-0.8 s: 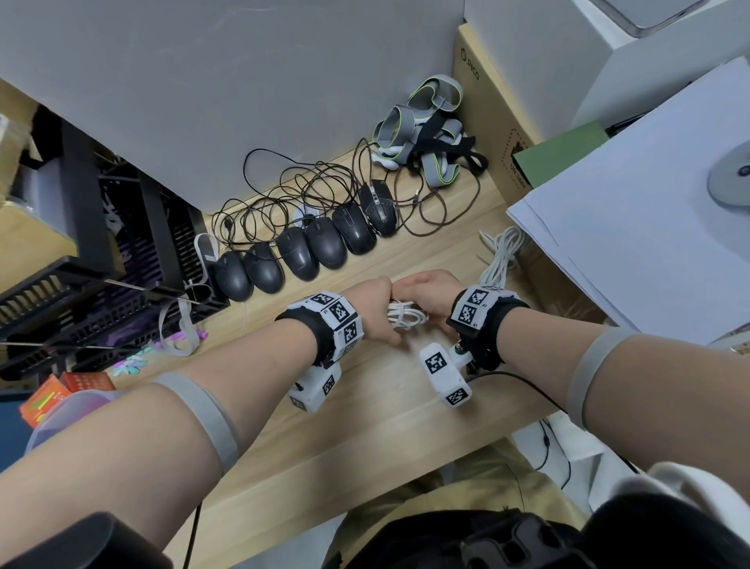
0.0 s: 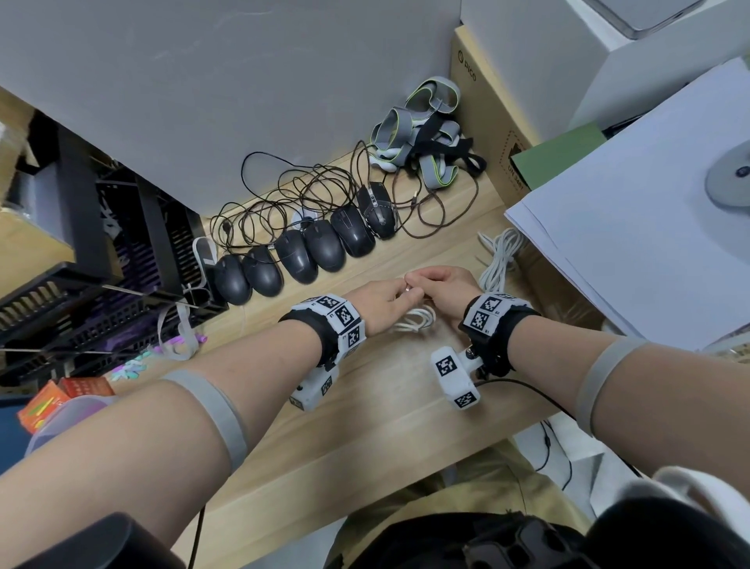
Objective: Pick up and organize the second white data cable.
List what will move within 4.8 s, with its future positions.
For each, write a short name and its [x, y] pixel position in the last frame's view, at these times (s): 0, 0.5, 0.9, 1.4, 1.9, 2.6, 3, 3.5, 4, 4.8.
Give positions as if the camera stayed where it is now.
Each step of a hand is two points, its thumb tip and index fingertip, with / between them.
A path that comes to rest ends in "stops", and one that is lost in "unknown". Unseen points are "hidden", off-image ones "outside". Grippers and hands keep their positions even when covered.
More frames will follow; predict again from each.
coiled white data cable: [412, 318] [418, 320] [416, 304] [404, 287] [401, 290] [423, 273] [375, 268] [383, 261] [376, 262] [394, 256]
left hand: [418, 289]/[408, 302] [415, 286]/[402, 313] [412, 286]/[409, 306] [396, 240]/[403, 297] [398, 260]/[402, 295] [420, 243]/[413, 283] [408, 300]/[387, 290] [396, 284]/[390, 283] [399, 263]/[401, 278] [398, 265]/[404, 266]
right hand: [407, 278]/[406, 279] [416, 263]/[418, 271] [411, 274]/[411, 273] [394, 291]/[399, 277] [389, 308]/[392, 293] [397, 290]/[405, 268] [400, 297]/[397, 293] [433, 284]/[427, 290] [412, 262]/[405, 273] [440, 297]/[432, 313]

